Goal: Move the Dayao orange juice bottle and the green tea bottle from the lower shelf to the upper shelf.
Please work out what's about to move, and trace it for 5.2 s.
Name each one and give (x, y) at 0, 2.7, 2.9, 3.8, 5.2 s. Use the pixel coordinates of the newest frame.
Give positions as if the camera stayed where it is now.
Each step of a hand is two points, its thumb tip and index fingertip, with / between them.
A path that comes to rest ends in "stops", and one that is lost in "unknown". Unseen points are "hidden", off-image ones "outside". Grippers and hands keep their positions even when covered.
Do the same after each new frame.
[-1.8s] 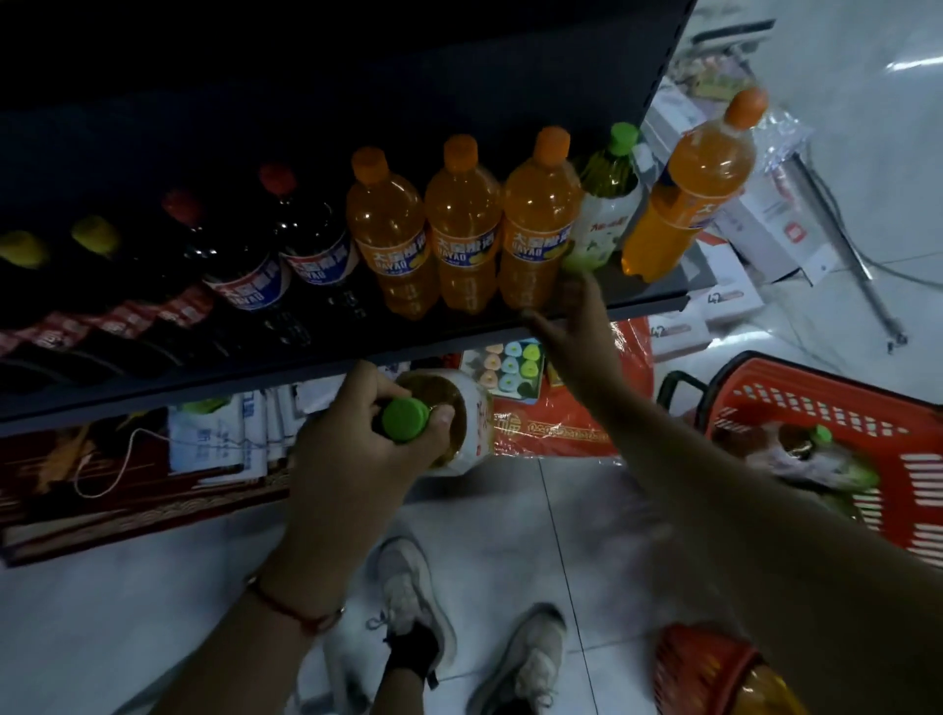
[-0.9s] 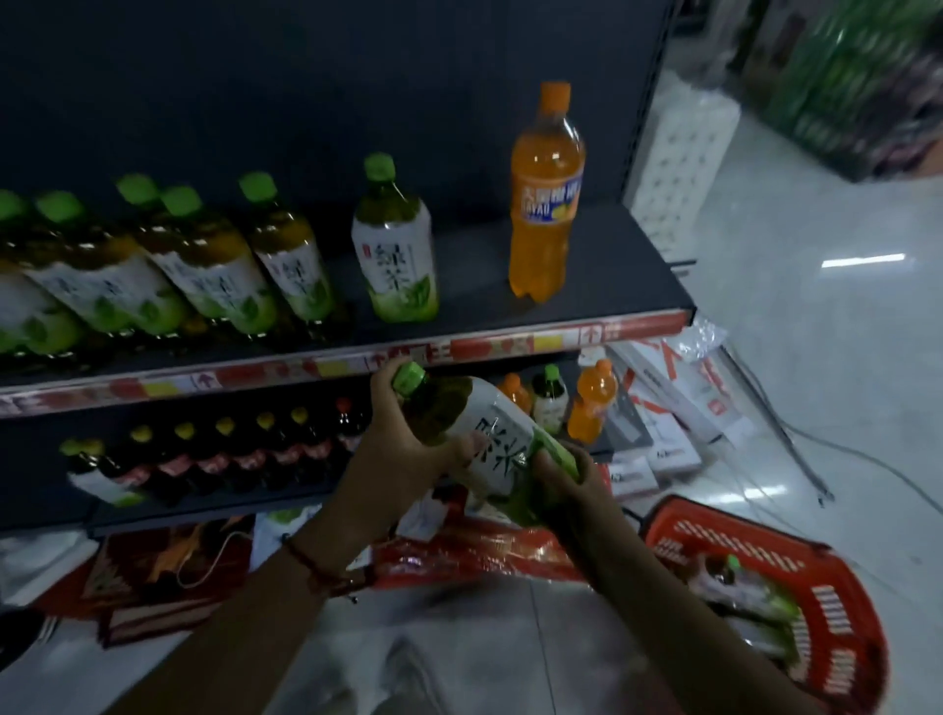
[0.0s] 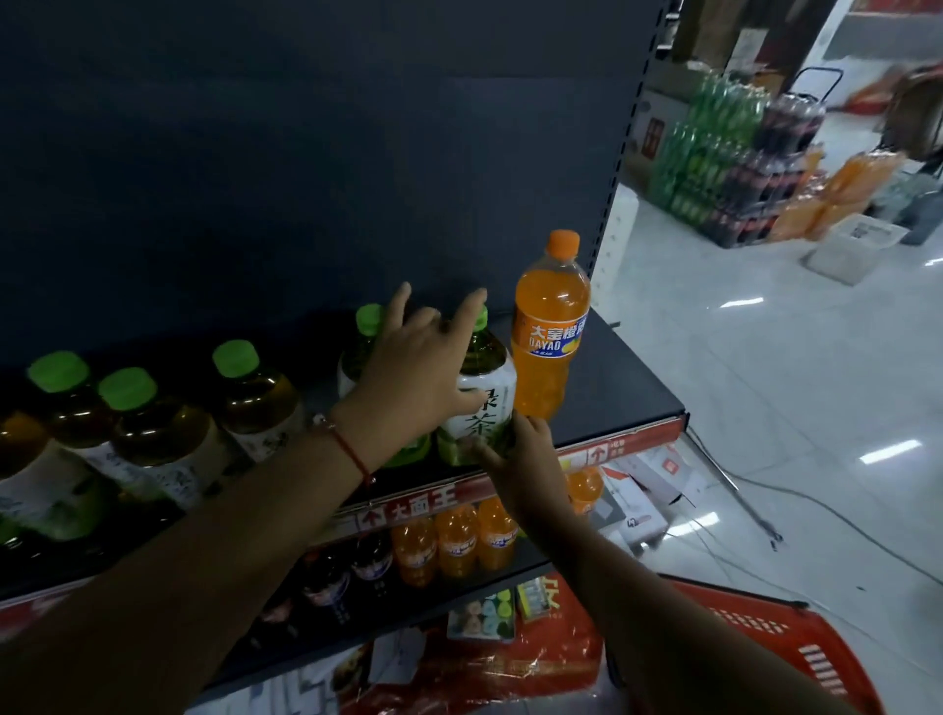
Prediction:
large green tea bottle: (477, 391) (422, 376) stops
Dayao orange juice bottle: (548, 332) hidden (625, 575) (606, 553) (536, 518)
large green tea bottle: (535, 501) (535, 501) (535, 501) (561, 529) (516, 637)

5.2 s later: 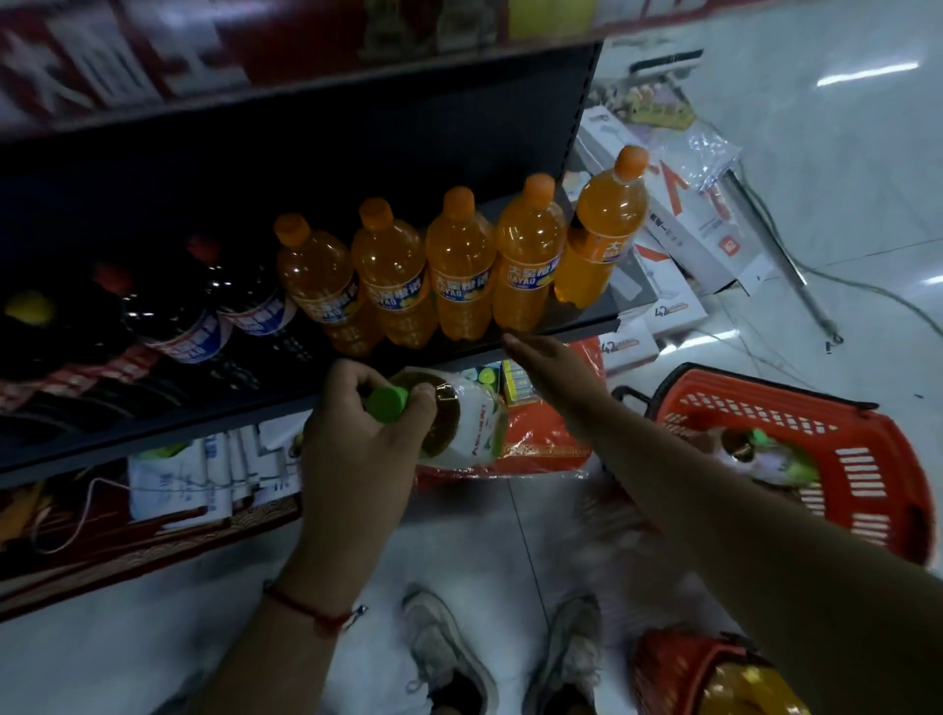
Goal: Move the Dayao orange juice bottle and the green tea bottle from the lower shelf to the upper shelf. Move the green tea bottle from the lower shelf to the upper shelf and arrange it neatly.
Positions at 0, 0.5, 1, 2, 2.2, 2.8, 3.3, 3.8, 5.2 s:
large green tea bottle: (446, 419) (561, 496) hidden outside outside outside stops
right hand: (501, 342)/(503, 345) (754, 604)/(645, 404) unknown

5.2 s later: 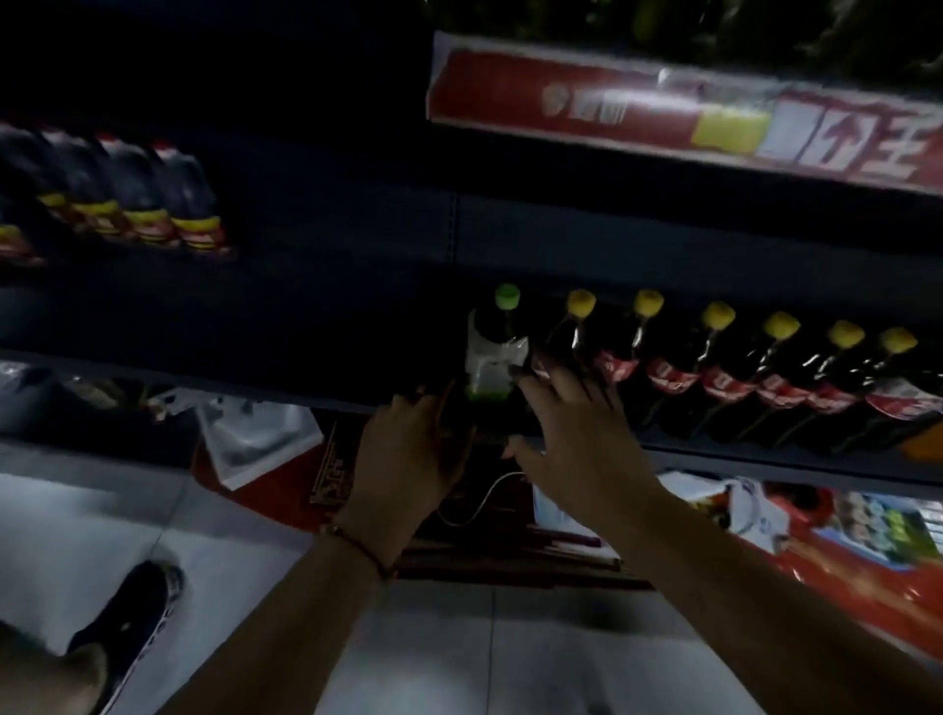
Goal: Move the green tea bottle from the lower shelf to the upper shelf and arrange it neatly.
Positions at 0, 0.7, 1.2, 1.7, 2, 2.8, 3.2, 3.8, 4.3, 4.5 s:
large green tea bottle: (497, 348) (488, 362) (510, 518) outside hidden hidden hidden outside outside outside
left hand: (468, 428)/(451, 393) (492, 368)/(479, 331) (443, 512)/(481, 485) outside unknown
right hand: (510, 429)/(510, 360) (481, 377)/(475, 307) (568, 521)/(537, 515) unknown

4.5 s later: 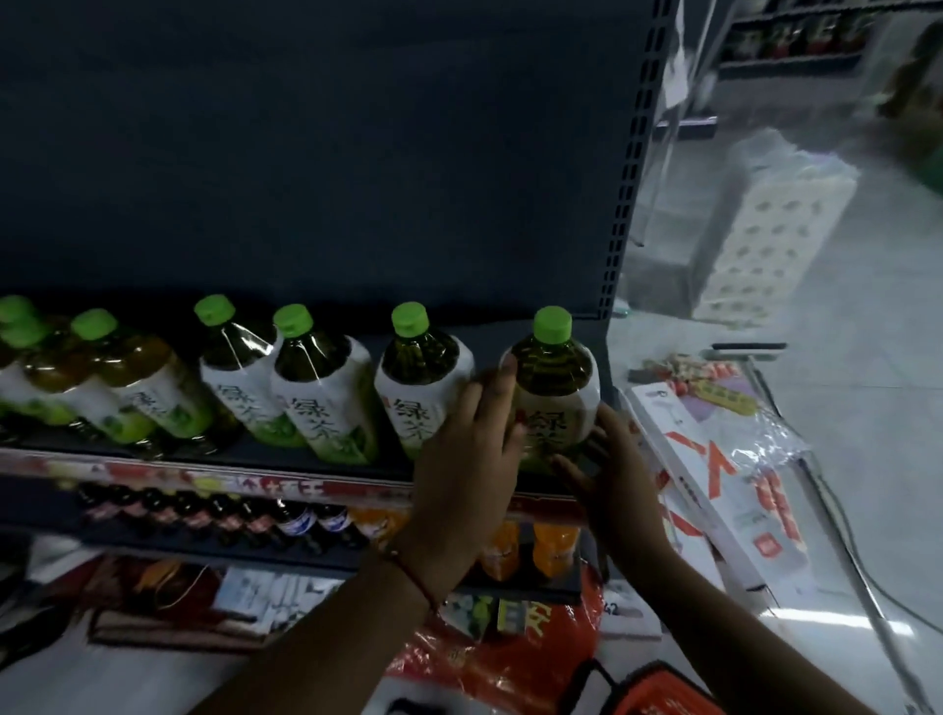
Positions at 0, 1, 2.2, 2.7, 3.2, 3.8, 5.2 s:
left hand: (524, 425)/(505, 352) outside outside outside outside outside outside
right hand: (557, 463)/(568, 407) outside/(40, 683) outside outside outside outside outside

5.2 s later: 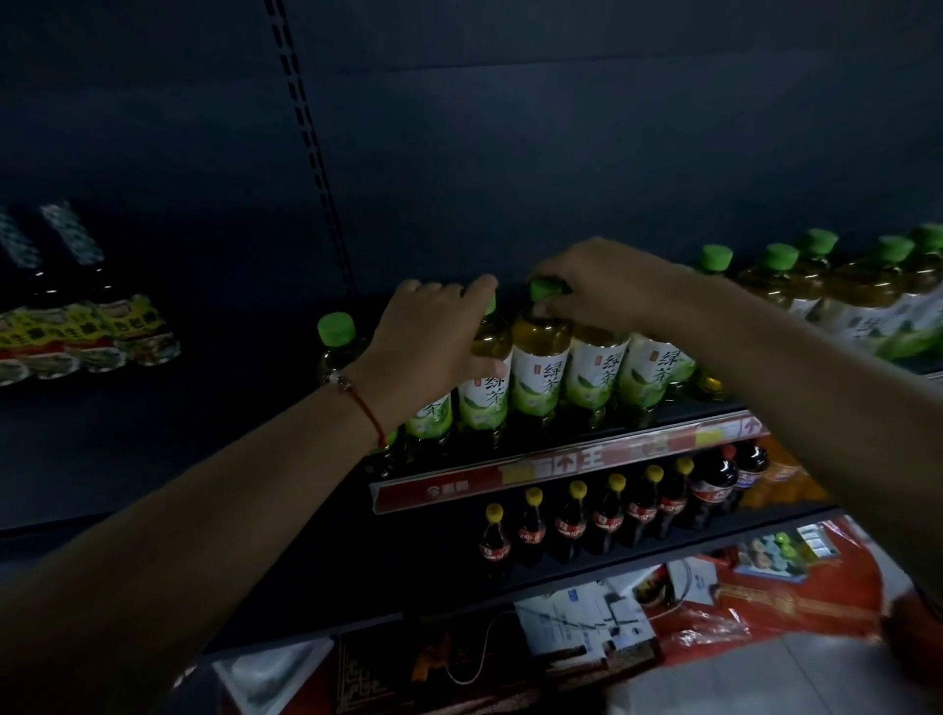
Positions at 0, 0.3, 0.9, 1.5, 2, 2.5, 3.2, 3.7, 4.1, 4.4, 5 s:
slim green tea bottle: (483, 376) (485, 374) (475, 358) (475, 358) (475, 358) (475, 358) (475, 358) (475, 358) (475, 358) (475, 358) hidden
slim green tea bottle: (595, 361) (595, 361) (594, 346) (602, 343) (617, 334) stops
slim green tea bottle: (651, 361) (651, 361) (651, 361) (656, 337) (673, 328) (667, 338) (667, 327) stops
slim green tea bottle: (695, 317) (695, 317) (695, 317) (695, 317) (717, 310) (720, 324) (722, 324) (718, 316) stops
slim green tea bottle: (754, 302) (754, 302) (754, 302) (754, 302) (754, 302) (754, 302) (780, 310) (784, 319) (783, 321) (790, 317) hidden
slim green tea bottle: (800, 288) (800, 288) (800, 288) (800, 288) (800, 288) (800, 288) (800, 288) (800, 288) (821, 289) (824, 298) (851, 293)
left hand: (511, 369)/(492, 275) (511, 369)/(494, 272) (561, 355)/(550, 267) (627, 291)/(620, 255) (673, 317)/(656, 225) (686, 334)/(670, 257) (743, 315)/(728, 246) (804, 317)/(784, 237) (791, 321)/(773, 244) (792, 315)/(781, 238) (853, 304)/(844, 217)
right hand: (534, 310)/(528, 290) (537, 308)/(526, 286) (601, 324)/(575, 254) (666, 312)/(643, 258) (703, 270)/(696, 241) (714, 281)/(684, 244) (780, 281)/(753, 244) (856, 300)/(841, 214) (830, 265)/(808, 201) (833, 261)/(799, 235) (875, 267)/(850, 213)

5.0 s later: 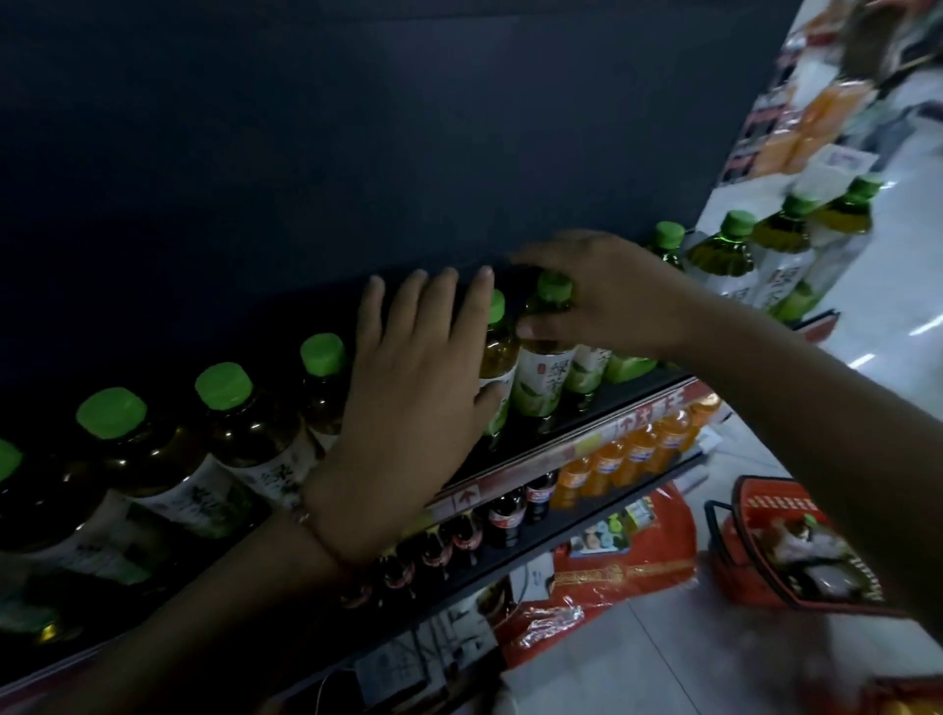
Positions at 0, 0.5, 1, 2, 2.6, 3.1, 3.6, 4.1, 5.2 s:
large green tea bottle: (718, 273) (718, 273) (718, 273) (718, 273) (718, 273) (726, 288) (718, 295) (711, 286) (703, 305)
large green tea bottle: (778, 258) (778, 258) (778, 258) (778, 258) (778, 258) (778, 258) (778, 258) (778, 258) (761, 281)
large green tea bottle: (648, 302) (648, 302) (648, 302) (648, 302) (670, 312) (665, 310) (661, 312) (652, 301) (652, 301)
slim green tea bottle: (589, 354) (589, 354) (615, 322) (635, 307) (608, 327) (593, 323) stops
left hand: (496, 382)/(467, 272) (491, 368)/(487, 288) (571, 346)/(553, 259) (659, 299)/(623, 229) (606, 327)/(615, 249) (682, 326)/(683, 260) (668, 326)/(665, 270) (776, 354)/(748, 277) (703, 319)/(736, 231)
right hand: (520, 330)/(503, 253) (549, 337)/(522, 271) (610, 296)/(586, 248) (700, 229)/(679, 184) (679, 267)/(656, 218) (738, 240)/(734, 202) (723, 261)/(721, 254) (743, 257)/(739, 221) (794, 252)/(792, 186)

